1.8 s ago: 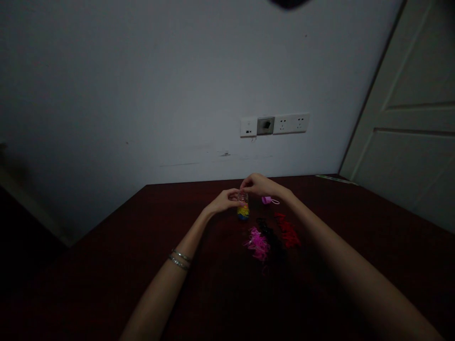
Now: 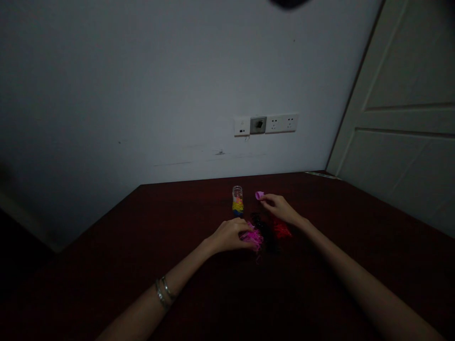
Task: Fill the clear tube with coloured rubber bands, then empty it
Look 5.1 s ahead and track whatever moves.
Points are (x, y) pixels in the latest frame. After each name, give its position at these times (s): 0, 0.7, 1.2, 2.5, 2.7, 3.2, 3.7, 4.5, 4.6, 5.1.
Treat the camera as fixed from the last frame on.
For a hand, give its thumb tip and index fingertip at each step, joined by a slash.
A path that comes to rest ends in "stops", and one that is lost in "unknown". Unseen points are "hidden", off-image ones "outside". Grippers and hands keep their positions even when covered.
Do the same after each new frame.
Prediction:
pinch of pink rubber bands: hidden hidden (249, 235) (237, 195) (236, 182) (238, 183) (239, 186) stops
left hand: (255, 248)/(255, 233) (253, 243)/(257, 242) (252, 239)/(258, 238) (236, 195)/(237, 194) (236, 181)/(235, 179) (238, 180)/(237, 178) (240, 183)/(238, 180) (239, 187)/(239, 185) stops
right hand: (263, 203)/(259, 201) (262, 204)/(258, 202) (262, 205)/(257, 204) (262, 205)/(257, 205) (262, 205)/(257, 205) (254, 200)/(250, 193) (237, 205)/(235, 194) stops

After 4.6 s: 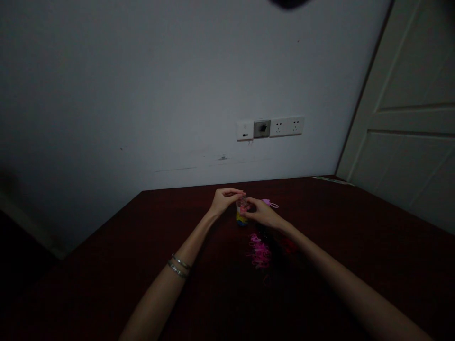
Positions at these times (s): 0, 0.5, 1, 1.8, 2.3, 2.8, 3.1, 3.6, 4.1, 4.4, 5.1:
pinch of pink rubber bands: hidden hidden hidden hidden (257, 243) (249, 238) (250, 239) (253, 226) (262, 211) stops
left hand: (243, 195)/(243, 193) (242, 194)/(243, 193) (243, 197)/(243, 192) (246, 207)/(247, 199) (245, 207)/(246, 198) (245, 207)/(246, 198) (245, 207)/(246, 196) (237, 198)/(235, 185) (268, 265)/(268, 252) (264, 260)/(267, 253) (259, 258)/(259, 251)
right hand: (242, 214)/(240, 206) (242, 214)/(239, 205) (243, 214)/(240, 206) (264, 241)/(259, 240) (265, 249)/(260, 250) (250, 240)/(249, 239) (250, 242)/(250, 242) (254, 229)/(253, 227) (263, 214)/(261, 212) stops

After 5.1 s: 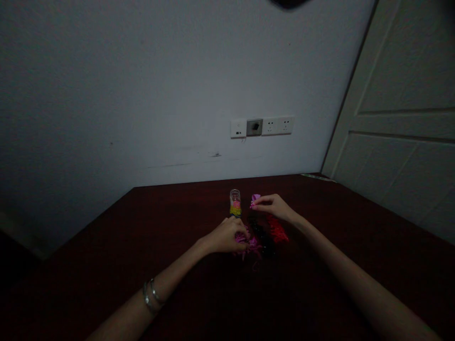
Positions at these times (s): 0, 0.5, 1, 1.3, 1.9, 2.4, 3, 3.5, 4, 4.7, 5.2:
pinch of pink rubber bands: (252, 206) (252, 206) (252, 206) (253, 204) (238, 186) (237, 190) hidden hidden hidden hidden hidden
left hand: (249, 248)/(249, 242) (256, 251)/(258, 250) (246, 248)/(247, 252) (242, 231)/(243, 235) (239, 204)/(231, 186) (239, 203)/(238, 195) (239, 204)/(239, 198) (240, 208)/(239, 202) (236, 210)/(231, 187) (211, 196)/(212, 197) (211, 200)/(212, 202)
right hand: (254, 208)/(252, 207) (253, 209)/(251, 208) (254, 209)/(252, 207) (253, 206)/(251, 205) (239, 187)/(237, 187) (241, 191)/(234, 192) (242, 192)/(230, 190) (244, 189)/(232, 189) (245, 192)/(238, 192) (243, 250)/(239, 243) (242, 244)/(240, 245)

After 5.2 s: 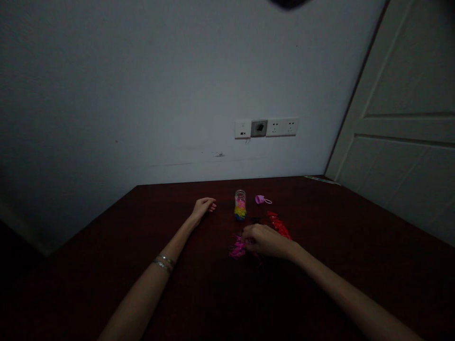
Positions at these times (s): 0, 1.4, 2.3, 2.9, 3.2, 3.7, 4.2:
pinch of pink rubber bands: (243, 241) (243, 187) (239, 193) (241, 202) hidden hidden hidden
left hand: (214, 200)/(216, 202) (243, 211)/(241, 196) (243, 210)/(245, 204) (242, 210)/(245, 203) (242, 209)/(245, 203) (242, 218)/(244, 204) (232, 261)/(235, 246)
right hand: (246, 245)/(244, 246) (244, 188)/(245, 190) (243, 192)/(243, 195) (244, 189)/(244, 192) (246, 199)/(243, 194) (241, 205)/(242, 201) (241, 206)/(242, 202)

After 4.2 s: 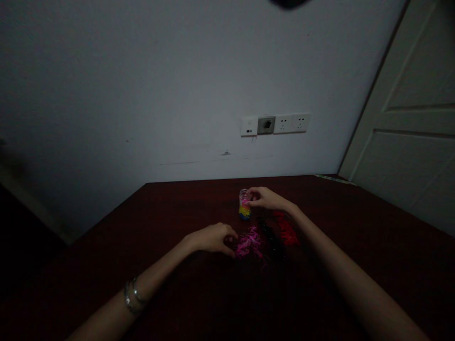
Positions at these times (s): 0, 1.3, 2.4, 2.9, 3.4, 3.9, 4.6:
pinch of pink rubber bands: hidden hidden hidden hidden hidden (240, 239) (239, 194)
left hand: (236, 259)/(239, 245) (230, 212)/(233, 213) (245, 185)/(247, 184) (243, 199)/(233, 206) (238, 252)/(237, 246) (234, 242)/(239, 246) (236, 194)/(239, 196)

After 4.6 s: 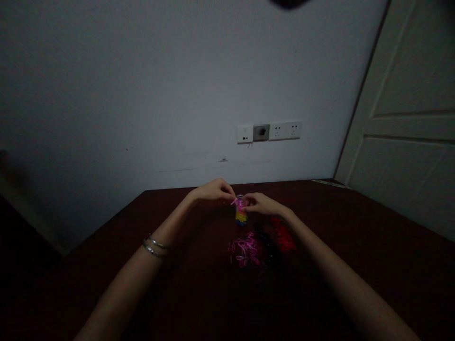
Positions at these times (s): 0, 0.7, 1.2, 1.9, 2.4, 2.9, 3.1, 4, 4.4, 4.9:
pinch of pink rubber bands: hidden hidden hidden hidden hidden hidden hidden (243, 245) (239, 234) (239, 188)
left hand: (232, 200)/(235, 203) (237, 197)/(240, 199) (239, 185)/(240, 186) (239, 198)/(238, 198) (244, 209)/(241, 211) (243, 251)/(243, 240) (240, 246)/(242, 244) (240, 248)/(243, 247) (239, 237)/(240, 237) (240, 188)/(238, 190)

